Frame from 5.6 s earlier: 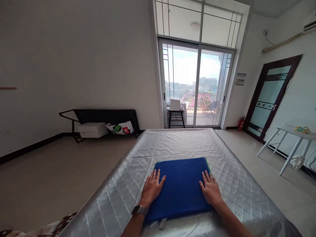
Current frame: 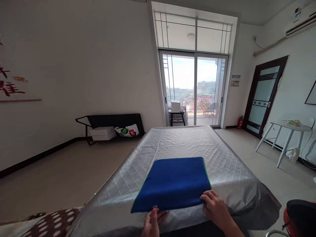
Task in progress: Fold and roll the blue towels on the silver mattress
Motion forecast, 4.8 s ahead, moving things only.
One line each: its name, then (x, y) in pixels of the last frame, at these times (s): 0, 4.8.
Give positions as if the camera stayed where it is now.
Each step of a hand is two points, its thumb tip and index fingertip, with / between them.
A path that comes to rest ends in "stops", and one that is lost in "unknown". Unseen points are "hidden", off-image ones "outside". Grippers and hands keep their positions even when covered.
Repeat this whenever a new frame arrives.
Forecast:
right hand: (207, 202)/(199, 198) (186, 164)/(183, 165)

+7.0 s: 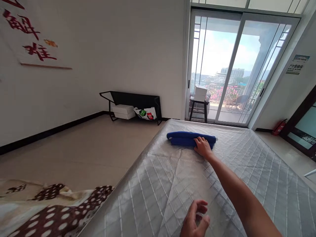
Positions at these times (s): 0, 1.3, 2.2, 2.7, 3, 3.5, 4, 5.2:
long blue towel: hidden (236, 219) (245, 232) (245, 234) (242, 223) (239, 213) (238, 215) hidden
left hand: (206, 217)/(205, 205) outside/(225, 220) outside outside (231, 232)/(221, 225) (226, 221)/(219, 216) (223, 220)/(216, 217) (13, 204)/(1, 218)
right hand: (196, 146)/(193, 139) (245, 233)/(234, 213) (249, 236)/(245, 227) outside/(229, 230) outside/(233, 234) outside/(224, 233) outside unknown

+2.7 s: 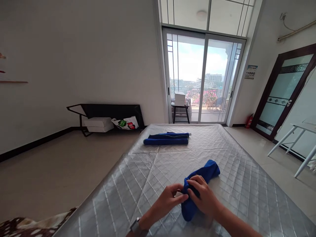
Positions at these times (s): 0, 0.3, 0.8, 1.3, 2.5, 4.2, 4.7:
long blue towel: (199, 186) (197, 181) (199, 178) (198, 179) (200, 228) (183, 187) (183, 188)
left hand: (189, 195)/(187, 195) (182, 179)/(181, 182) (183, 178)/(181, 179) (179, 176)/(179, 180) (57, 150)/(50, 158) (97, 232)/(106, 226) (175, 170)/(177, 164)
right hand: (189, 189)/(185, 182) (187, 191)/(186, 183) (186, 202)/(184, 187) (189, 200)/(185, 192) (312, 195)/(304, 192) (261, 204)/(255, 207) (194, 168)/(190, 162)

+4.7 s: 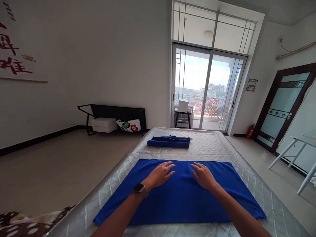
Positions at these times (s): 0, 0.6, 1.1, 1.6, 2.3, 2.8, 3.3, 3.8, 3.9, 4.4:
left hand: (175, 171)/(177, 166) (146, 168)/(143, 160) (148, 167)/(144, 160) (147, 167)/(144, 160) (146, 167)/(144, 160) (146, 167)/(144, 160) (145, 167)/(143, 161) (141, 167)/(142, 162) (143, 164)/(142, 160) (191, 184)/(191, 174)
right hand: (193, 171)/(190, 165) (207, 166)/(209, 161) (225, 165)/(228, 161) (167, 169)/(168, 163) (226, 166)/(229, 161) (193, 164)/(195, 158) (191, 168)/(193, 161) (224, 166)/(227, 161) stops

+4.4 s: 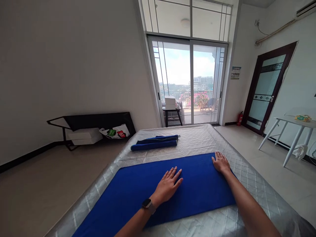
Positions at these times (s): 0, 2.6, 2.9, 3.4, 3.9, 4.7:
long blue towel: (166, 187) (166, 187) (166, 187) (166, 187) (166, 187) (173, 184)
right hand: (212, 156)/(216, 151) (219, 165)/(220, 158) (212, 162)/(212, 156) (202, 157)/(203, 152) (217, 152)/(215, 149) (218, 153)/(216, 151)

